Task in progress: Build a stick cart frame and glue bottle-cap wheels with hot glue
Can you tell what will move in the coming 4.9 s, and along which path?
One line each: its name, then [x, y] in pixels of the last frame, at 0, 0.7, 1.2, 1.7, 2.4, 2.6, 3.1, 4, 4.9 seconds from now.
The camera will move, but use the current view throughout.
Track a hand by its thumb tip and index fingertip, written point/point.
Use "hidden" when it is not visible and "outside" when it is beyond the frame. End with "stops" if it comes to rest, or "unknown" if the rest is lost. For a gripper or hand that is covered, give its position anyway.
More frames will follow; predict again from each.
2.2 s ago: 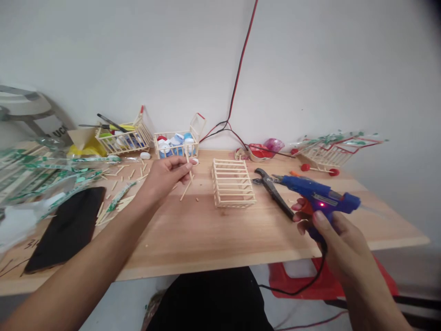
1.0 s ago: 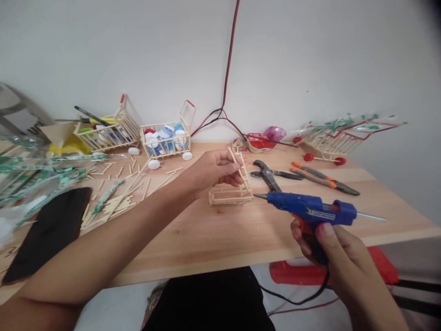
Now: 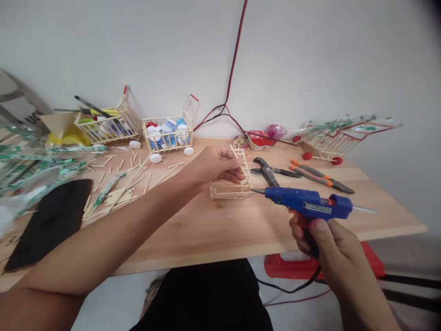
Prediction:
blue hot glue gun: [309, 204] [310, 205] [309, 203] [310, 203] [307, 203] [311, 201] [323, 190] [305, 187] [301, 189]
left hand: [248, 162]/[239, 166] [246, 164]/[239, 167] [244, 163]/[238, 168] [243, 164]/[238, 168] [248, 165]/[239, 169] [246, 162]/[244, 168] [249, 159]/[240, 156] [251, 162]/[248, 149] unknown
right hand: [307, 217]/[295, 226] [305, 219]/[302, 234] [304, 218]/[301, 232] [305, 219]/[300, 234] [302, 216]/[299, 233] [307, 214]/[296, 225] [323, 203]/[306, 211] [308, 194]/[293, 205] [304, 196]/[289, 205]

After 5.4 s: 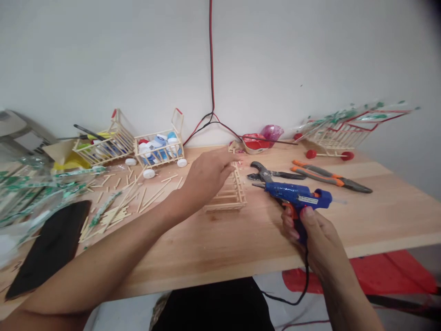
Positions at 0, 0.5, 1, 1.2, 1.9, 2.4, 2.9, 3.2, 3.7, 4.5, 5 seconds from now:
left hand: [232, 167]/[240, 161] [229, 185]/[242, 186] [227, 187]/[239, 186] [229, 183]/[240, 183] [231, 179]/[231, 186] [233, 182]/[231, 186] [234, 184]/[232, 187] [232, 183]/[233, 188] [234, 182]/[235, 186] [234, 183]/[239, 185] [227, 196]/[240, 190]

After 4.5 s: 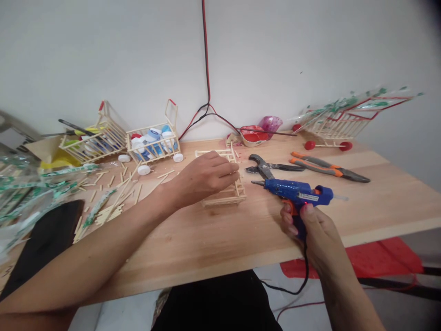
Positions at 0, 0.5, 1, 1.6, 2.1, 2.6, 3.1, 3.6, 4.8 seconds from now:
blue hot glue gun: [298, 192] [298, 190] [287, 158] [269, 154] [266, 154] stops
left hand: [233, 178]/[238, 179] [226, 191]/[239, 184] [224, 196]/[240, 189] [222, 191]/[237, 184] [223, 190]/[237, 183] [222, 190]/[236, 183] stops
right hand: [301, 202]/[286, 213] [303, 200]/[287, 213] [289, 165]/[282, 182] [270, 160]/[272, 182] [268, 162]/[268, 182] unknown

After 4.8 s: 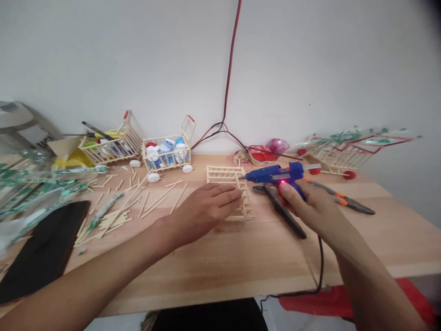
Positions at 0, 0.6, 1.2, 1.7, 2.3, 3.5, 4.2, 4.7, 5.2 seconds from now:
right hand: [280, 184]/[290, 205] [276, 182]/[292, 201] [277, 181]/[293, 198] [275, 181]/[294, 199] [278, 182]/[296, 199] [275, 181]/[297, 198] stops

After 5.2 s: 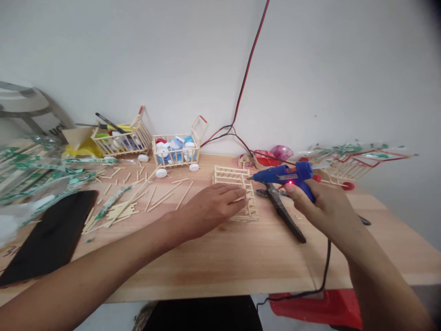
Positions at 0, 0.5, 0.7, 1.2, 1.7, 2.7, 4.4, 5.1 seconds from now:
blue hot glue gun: [285, 175] [287, 176] [286, 178] [290, 179] [289, 182] [317, 199] hidden [322, 222]
left hand: [238, 207]/[249, 203] [234, 197]/[245, 192] [236, 198]/[246, 192] [234, 195]/[246, 191] [236, 198]/[249, 194] [239, 192]/[250, 192] [245, 194]/[252, 194] [243, 195]/[247, 195]
right hand: [286, 185]/[305, 204] [290, 184]/[301, 205] [288, 186]/[300, 207] [293, 187]/[302, 208] [292, 189]/[299, 211] [321, 210]/[326, 237] unknown

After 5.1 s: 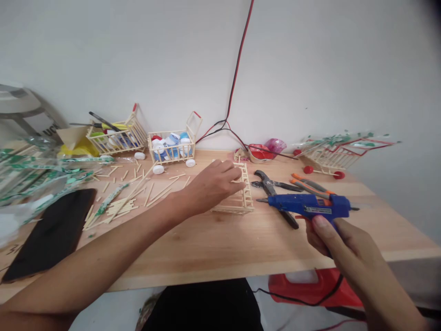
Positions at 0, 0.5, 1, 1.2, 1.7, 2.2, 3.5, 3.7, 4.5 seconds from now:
blue hot glue gun: [310, 206] [310, 205] [311, 205] [312, 205] [312, 205] [314, 197] [290, 200] [285, 199] [345, 200]
left hand: [238, 185]/[242, 186] [238, 187]/[241, 187] [239, 187]/[243, 187] [238, 186]/[242, 186] [238, 185]/[242, 185] [236, 179]/[242, 182] [322, 256]/[301, 273] [308, 251]/[290, 268] [211, 183]/[211, 189]
right hand: [311, 217]/[323, 248] [310, 217]/[319, 245] [311, 217]/[321, 246] [313, 217]/[323, 246] [313, 218]/[322, 246] [316, 205]/[303, 219] [288, 224]/[269, 209] [286, 224]/[270, 206] [321, 211]/[313, 205]

